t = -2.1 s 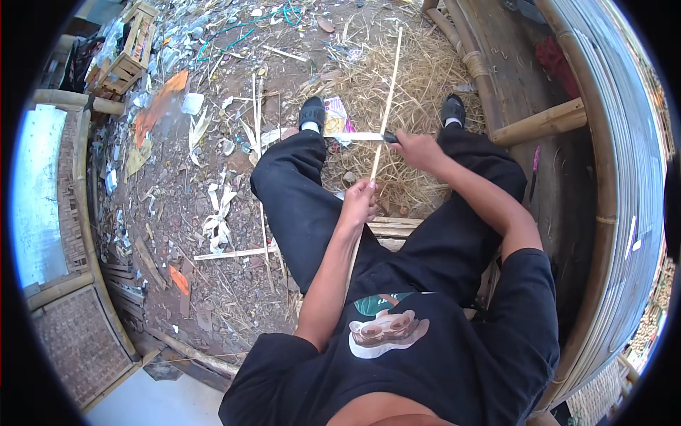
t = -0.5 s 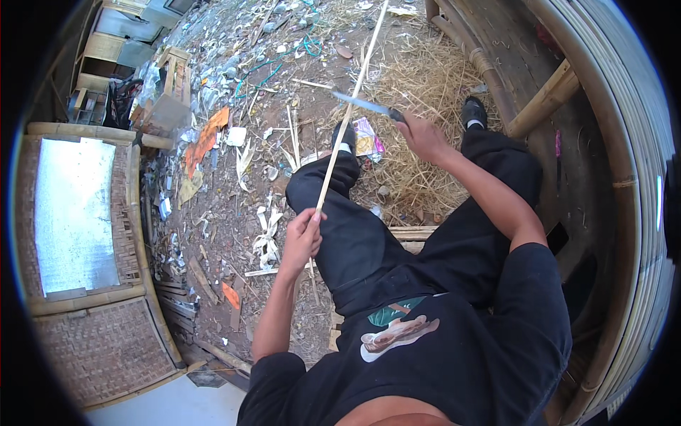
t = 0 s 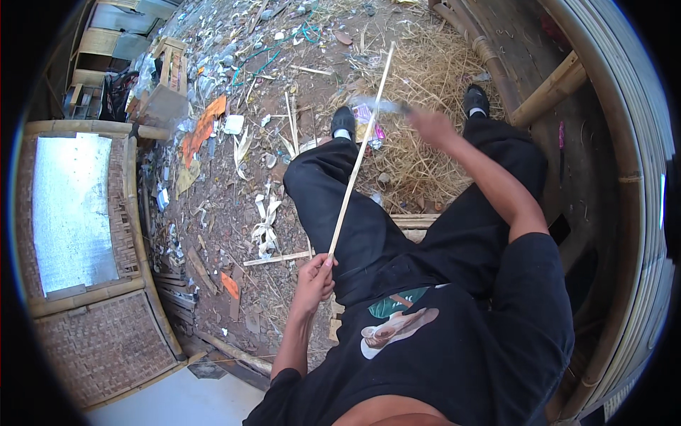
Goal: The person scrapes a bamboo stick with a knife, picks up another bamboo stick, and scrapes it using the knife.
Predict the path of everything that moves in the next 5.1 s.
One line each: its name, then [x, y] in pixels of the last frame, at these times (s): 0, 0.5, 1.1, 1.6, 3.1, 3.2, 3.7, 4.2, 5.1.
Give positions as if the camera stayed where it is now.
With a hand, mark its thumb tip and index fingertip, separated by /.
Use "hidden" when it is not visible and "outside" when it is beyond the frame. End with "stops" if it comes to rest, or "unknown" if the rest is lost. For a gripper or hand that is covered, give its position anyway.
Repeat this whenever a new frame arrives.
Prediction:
thin bamboo stick: [360, 160] [372, 177] [352, 136] [378, 136] [402, 153] [404, 151] [399, 160] [399, 155] [409, 148]
black-handled knife: [389, 106] [418, 83] [409, 77] [396, 84] [409, 161] [409, 161] [409, 171] [403, 179] [396, 162]
left hand: [331, 260]/[337, 266] [330, 286]/[336, 291] [339, 225]/[345, 223] [379, 146]/[384, 144] [405, 202]/[409, 201] [407, 203]/[412, 198] [408, 199]/[411, 202] [418, 202]/[415, 209] [418, 225]/[405, 222]
right hand: [409, 118]/[417, 116] [431, 100]/[438, 103] [405, 98]/[412, 110] [380, 113]/[384, 122] [412, 176]/[426, 181] [413, 178]/[428, 183] [427, 187]/[434, 187] [425, 191]/[431, 185] [423, 173]/[424, 171]

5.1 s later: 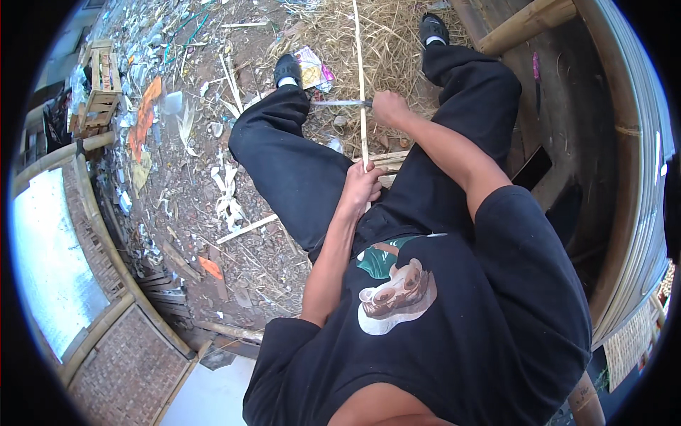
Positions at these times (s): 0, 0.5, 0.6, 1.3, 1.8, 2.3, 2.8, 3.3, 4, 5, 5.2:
thin bamboo stick: [362, 87] [355, 97] [355, 97] [328, 126] [334, 119] [309, 50] [190, 27] [217, 153] [315, 140] [335, 142] [348, 156]
black-handled knife: [349, 103] [352, 121] [352, 119] [359, 78] [358, 38] outside [288, 56] [295, 103] [315, 112] [327, 94] [354, 71]
left hand: [385, 170]/[370, 169] [378, 165]/[365, 163] [378, 167]/[365, 164] [345, 213]/[328, 215] [360, 201]/[345, 208] [359, 140]/[354, 147] [258, 151]/[233, 139] [214, 171]/[196, 163] [323, 156]/[329, 163] [340, 160]/[339, 169] [351, 171]/[349, 178]
right hand: [381, 111]/[382, 109] [382, 124]/[385, 120] [382, 121]/[383, 117] [376, 94]/[382, 90] [349, 60]/[349, 73] [303, 21]/[294, 25] [296, 67]/[303, 59] [323, 80]/[308, 72] [346, 113]/[356, 107] [359, 100]/[362, 96] [374, 82]/[378, 79]

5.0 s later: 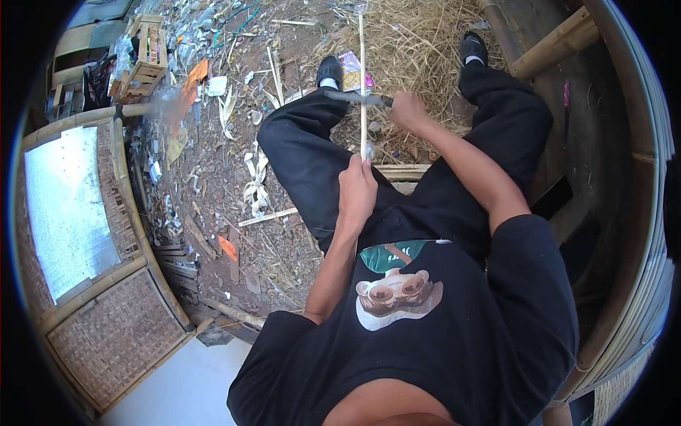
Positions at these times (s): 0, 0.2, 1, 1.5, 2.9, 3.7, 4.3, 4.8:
thin bamboo stick: [364, 144] [374, 159] [356, 138] [367, 117] [378, 100] [391, 98] [396, 104] [398, 103]
black-handled knife: [365, 99] [393, 80] [362, 104] [371, 105] [396, 67] [403, 58] [419, 58] [419, 57]
left hand: [367, 161]/[365, 169] [376, 173]/[373, 180] [356, 138]/[361, 147] [368, 120]/[373, 128] [381, 108]/[386, 113] [390, 111]/[395, 110] [398, 115]/[402, 112] [394, 115]/[399, 111]
right hand: [394, 109]/[398, 106] [411, 94]/[415, 92] [392, 114]/[398, 111] [393, 115]/[404, 113] [412, 78]/[421, 81] [424, 72]/[433, 71] [441, 65]/[451, 63] [442, 64]/[450, 64]

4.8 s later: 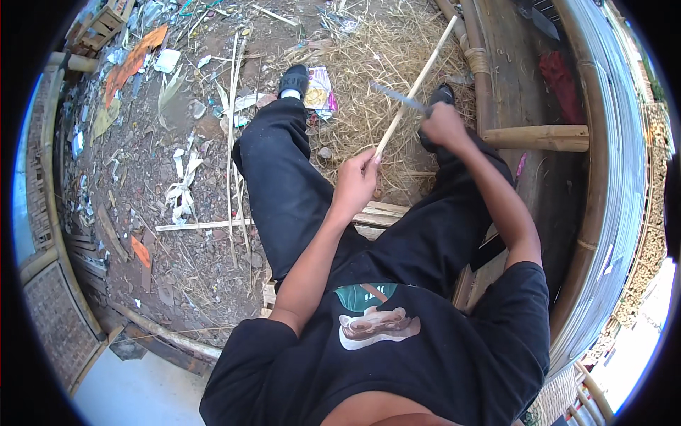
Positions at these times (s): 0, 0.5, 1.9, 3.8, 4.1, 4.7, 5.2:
thin bamboo stick: [382, 147] [379, 142] [379, 155] [364, 133] [356, 116] [369, 130] [373, 136]
black-handled knife: [408, 101] [422, 75] [432, 83] [399, 83] [380, 92] [380, 103] [401, 85]
left hand: [376, 159]/[380, 155] [378, 156]/[383, 153] [370, 168]/[371, 165] [358, 148]/[359, 151] [354, 125]/[358, 135] [367, 138]/[370, 145] [370, 144]/[374, 149]
right hand: [428, 117]/[434, 117] [444, 90]/[449, 88] [434, 99]/[438, 100] [380, 92]/[386, 100] [386, 110]/[394, 118] [395, 119]/[401, 117] [417, 99]/[424, 99]

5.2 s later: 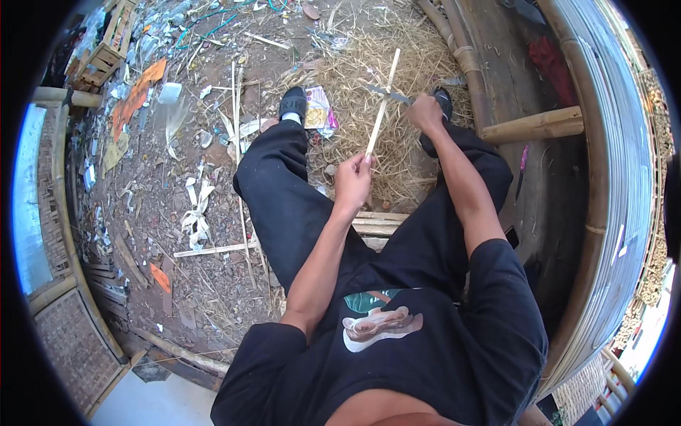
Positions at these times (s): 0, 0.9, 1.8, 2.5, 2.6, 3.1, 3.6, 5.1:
thin bamboo stick: [370, 149] [361, 148] [358, 141] [360, 145] [366, 147] [362, 148] stops
black-handled knife: [394, 96] [383, 91] [359, 117] [369, 131] [398, 71] [378, 96] [374, 124] [398, 83]
right hand: [410, 107]/[418, 107] [394, 119]/[406, 120] [394, 118]/[405, 112] [404, 110]/[414, 106] [411, 93]/[422, 92] [406, 107]/[417, 105] [394, 140]/[404, 140] [415, 94]/[425, 97]

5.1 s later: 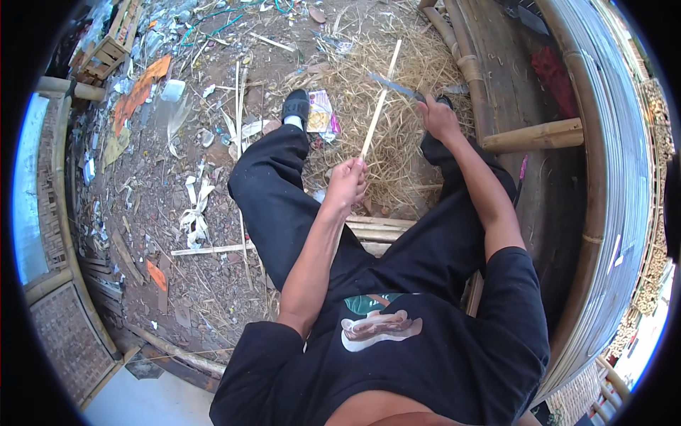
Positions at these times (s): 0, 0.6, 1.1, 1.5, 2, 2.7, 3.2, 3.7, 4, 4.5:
thin bamboo stick: [364, 152] [361, 154] [369, 153] [364, 153] [365, 155] [364, 157] [366, 156] [360, 154] [364, 157] [365, 169]
black-handled knife: [404, 91] [374, 116] [406, 84] [381, 104] [408, 86] [399, 85] [419, 75] [428, 94] [400, 105] [406, 90]
left hand: [361, 162]/[365, 172] [360, 160]/[363, 170] [363, 161]/[366, 172] [360, 160]/[364, 172] [360, 162]/[363, 173] [361, 164]/[364, 176] [362, 163]/[364, 176] [360, 160]/[362, 172] [367, 162]/[367, 172] [363, 184]/[364, 192]
right hand: [421, 103]/[430, 105] [401, 124]/[410, 122] [421, 100]/[429, 107] [409, 110]/[418, 117] [414, 107]/[422, 111] [412, 103]/[423, 106] [425, 96]/[432, 100] [421, 107]/[426, 119] [386, 125]/[388, 133] [394, 110]/[394, 120]

